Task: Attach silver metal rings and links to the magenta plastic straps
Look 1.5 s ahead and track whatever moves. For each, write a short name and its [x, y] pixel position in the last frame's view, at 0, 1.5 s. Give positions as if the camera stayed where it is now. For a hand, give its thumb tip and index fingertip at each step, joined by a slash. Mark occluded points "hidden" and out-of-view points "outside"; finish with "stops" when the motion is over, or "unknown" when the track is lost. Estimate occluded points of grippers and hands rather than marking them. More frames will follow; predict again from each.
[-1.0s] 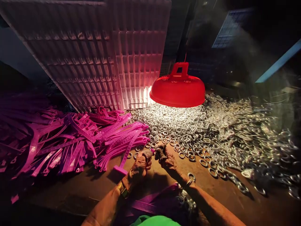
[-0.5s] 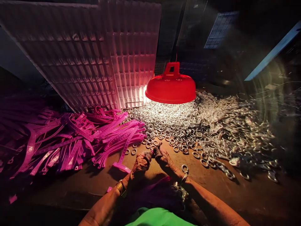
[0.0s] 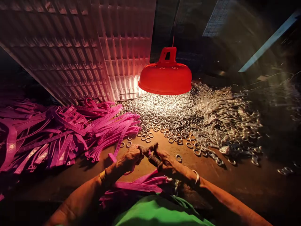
magenta plastic strap: [116, 160] [165, 168]
left hand: [149, 152]/[145, 157] [167, 178]/[163, 182]
right hand: [152, 160]/[147, 157] [170, 173]/[173, 168]

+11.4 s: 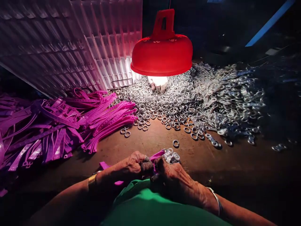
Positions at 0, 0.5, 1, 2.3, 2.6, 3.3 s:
magenta plastic strap: [118, 182] [110, 176] [109, 174] [110, 180] [112, 181] [111, 178]
left hand: [158, 168]/[149, 174] [159, 173]/[153, 181] [155, 167]/[153, 174] [158, 177]/[151, 188] [155, 179]/[156, 191] [158, 171]/[156, 181]
right hand: [156, 175]/[154, 171] [154, 183]/[154, 178] [153, 178]/[152, 169] unknown

